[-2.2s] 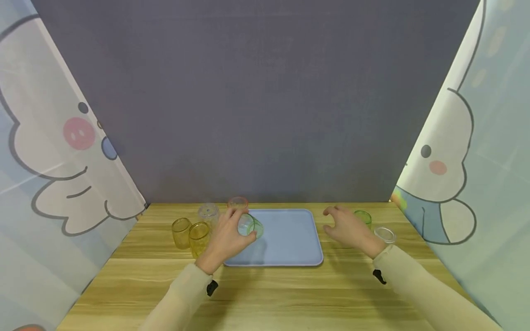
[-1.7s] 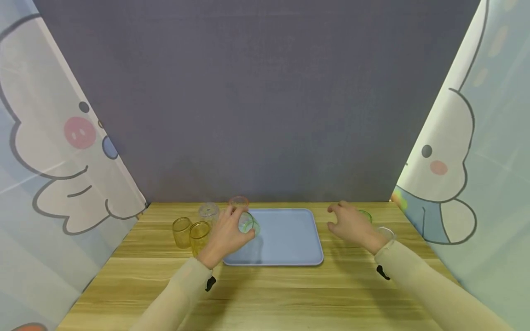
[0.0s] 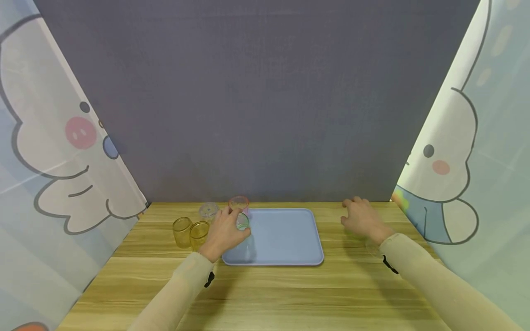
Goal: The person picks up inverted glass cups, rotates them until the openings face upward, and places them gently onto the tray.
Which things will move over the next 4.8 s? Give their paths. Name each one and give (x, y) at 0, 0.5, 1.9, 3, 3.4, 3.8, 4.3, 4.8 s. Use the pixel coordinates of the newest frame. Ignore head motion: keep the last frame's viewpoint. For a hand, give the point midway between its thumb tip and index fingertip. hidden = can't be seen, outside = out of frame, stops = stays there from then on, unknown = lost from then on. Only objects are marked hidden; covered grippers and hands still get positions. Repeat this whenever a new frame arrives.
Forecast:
right hand: (346, 214) (351, 213) (358, 218) stops

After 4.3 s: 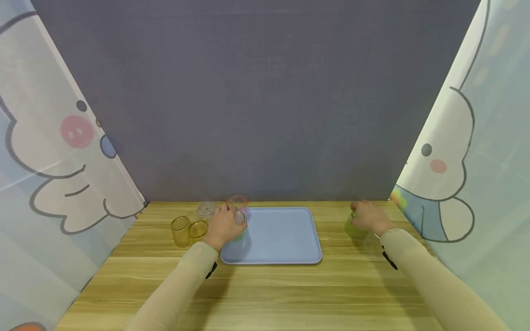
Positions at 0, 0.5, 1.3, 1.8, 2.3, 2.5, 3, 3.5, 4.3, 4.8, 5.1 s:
green glass cup: (356, 225) (356, 224) (345, 221) (340, 218) (332, 216) (329, 216) (325, 214) (319, 213) (309, 214) (303, 215) (301, 215)
left hand: (238, 220) (238, 219) (238, 218) (238, 217) (238, 218) (238, 218) (241, 219) (245, 216) (254, 215) stops
right hand: (356, 218) (356, 218) (346, 214) (343, 212) (336, 210) (333, 209) (331, 208) (328, 206) (320, 209) (316, 210) (314, 211)

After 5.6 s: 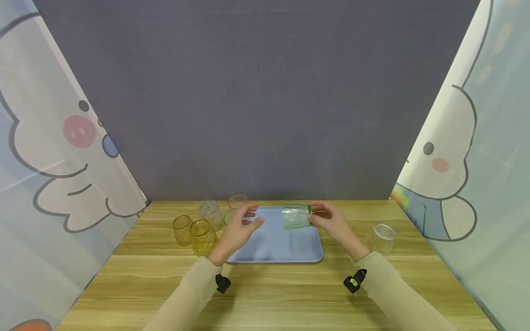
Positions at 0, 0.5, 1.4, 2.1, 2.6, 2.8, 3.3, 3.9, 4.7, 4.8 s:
green glass cup: (296, 217) (294, 218) (289, 224) (286, 226) (284, 227) stops
left hand: (260, 214) (263, 216) (267, 220) (271, 223) stops
right hand: (310, 213) (306, 216) (301, 222) (298, 224) (296, 224) (295, 225) (294, 224) (295, 225) (301, 231) (304, 233)

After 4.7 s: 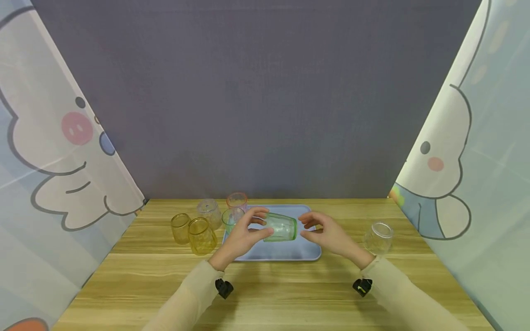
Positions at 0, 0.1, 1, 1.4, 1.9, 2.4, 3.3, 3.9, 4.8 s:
green glass cup: (281, 227) (280, 227) (273, 221) (268, 216) (262, 214) (260, 212) (257, 212) stops
left hand: (270, 223) (271, 223) (268, 218) (266, 213) (262, 213) (262, 211) stops
right hand: (300, 230) (302, 232) (324, 234) (335, 230) (346, 230) (358, 229) (373, 231) stops

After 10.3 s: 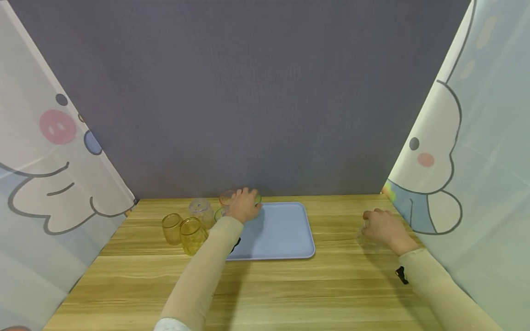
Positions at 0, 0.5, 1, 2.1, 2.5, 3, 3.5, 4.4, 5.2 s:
clear glass cup: (370, 234) (369, 234) (367, 235) (351, 233) (342, 231) (326, 229) (310, 230) (299, 232) (295, 234)
left hand: (258, 200) (258, 200) (255, 201) (260, 214) (261, 218) (260, 225) (262, 228) (265, 228) (267, 230)
right hand: (369, 228) (369, 229) (368, 229) (354, 228) (345, 227) (335, 224) (323, 226) (313, 229) (309, 229)

